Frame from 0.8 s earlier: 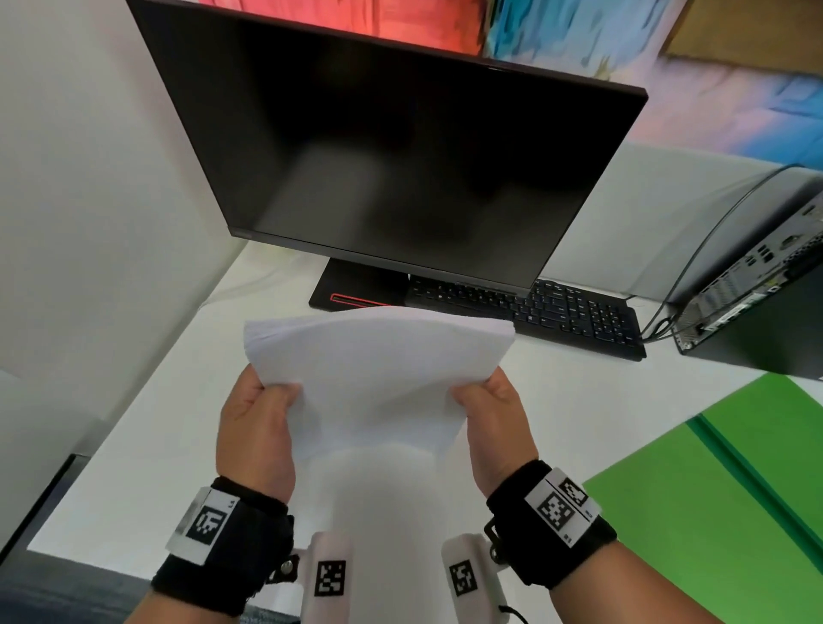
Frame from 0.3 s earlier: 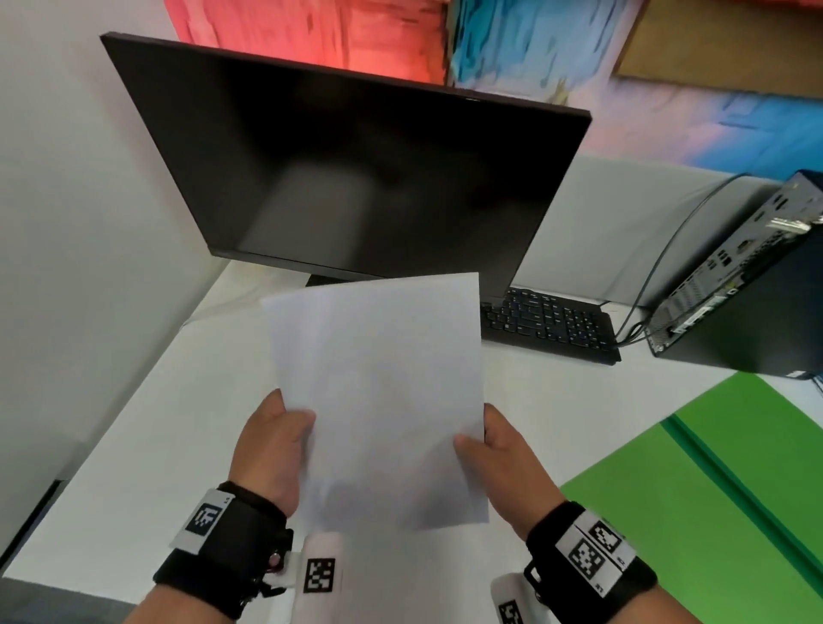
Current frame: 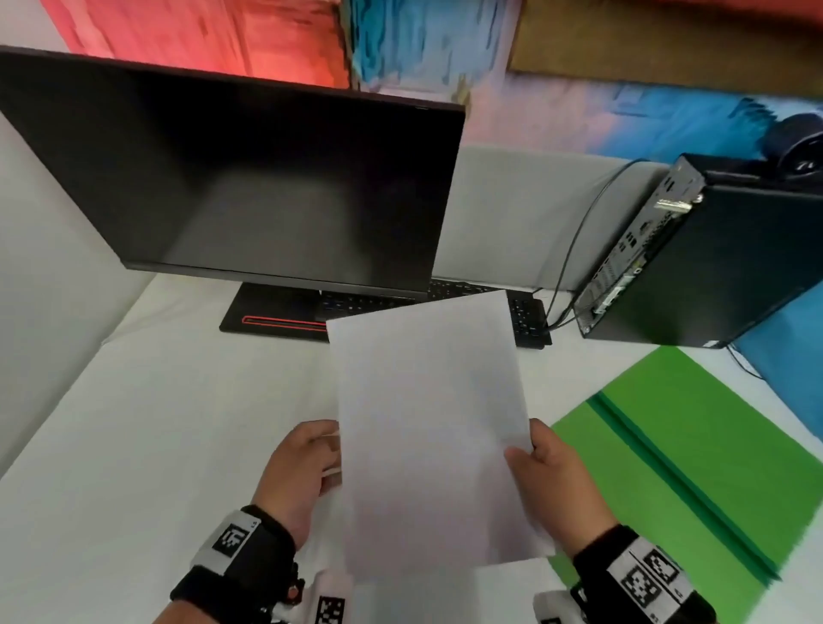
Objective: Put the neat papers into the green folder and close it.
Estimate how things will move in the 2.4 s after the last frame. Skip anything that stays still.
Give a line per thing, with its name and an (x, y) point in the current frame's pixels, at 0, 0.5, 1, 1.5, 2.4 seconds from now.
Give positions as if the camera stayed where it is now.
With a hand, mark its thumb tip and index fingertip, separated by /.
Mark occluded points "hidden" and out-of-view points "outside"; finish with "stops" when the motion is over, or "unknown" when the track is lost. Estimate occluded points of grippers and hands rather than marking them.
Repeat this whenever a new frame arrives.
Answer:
stack of white papers: (435, 435) (660, 450) (648, 458) (660, 496) hidden
green folder: (679, 482) (679, 482) (642, 588) (567, 496) (631, 488)
left hand: (330, 462)/(349, 440) (508, 516)/(514, 522) (568, 543)/(571, 531) (450, 451)/(435, 459) (694, 529)/(662, 534)
right hand: (510, 456)/(495, 449) (729, 489)/(709, 467) (721, 497)/(703, 477) (734, 514)/(724, 509) (728, 495)/(719, 492)

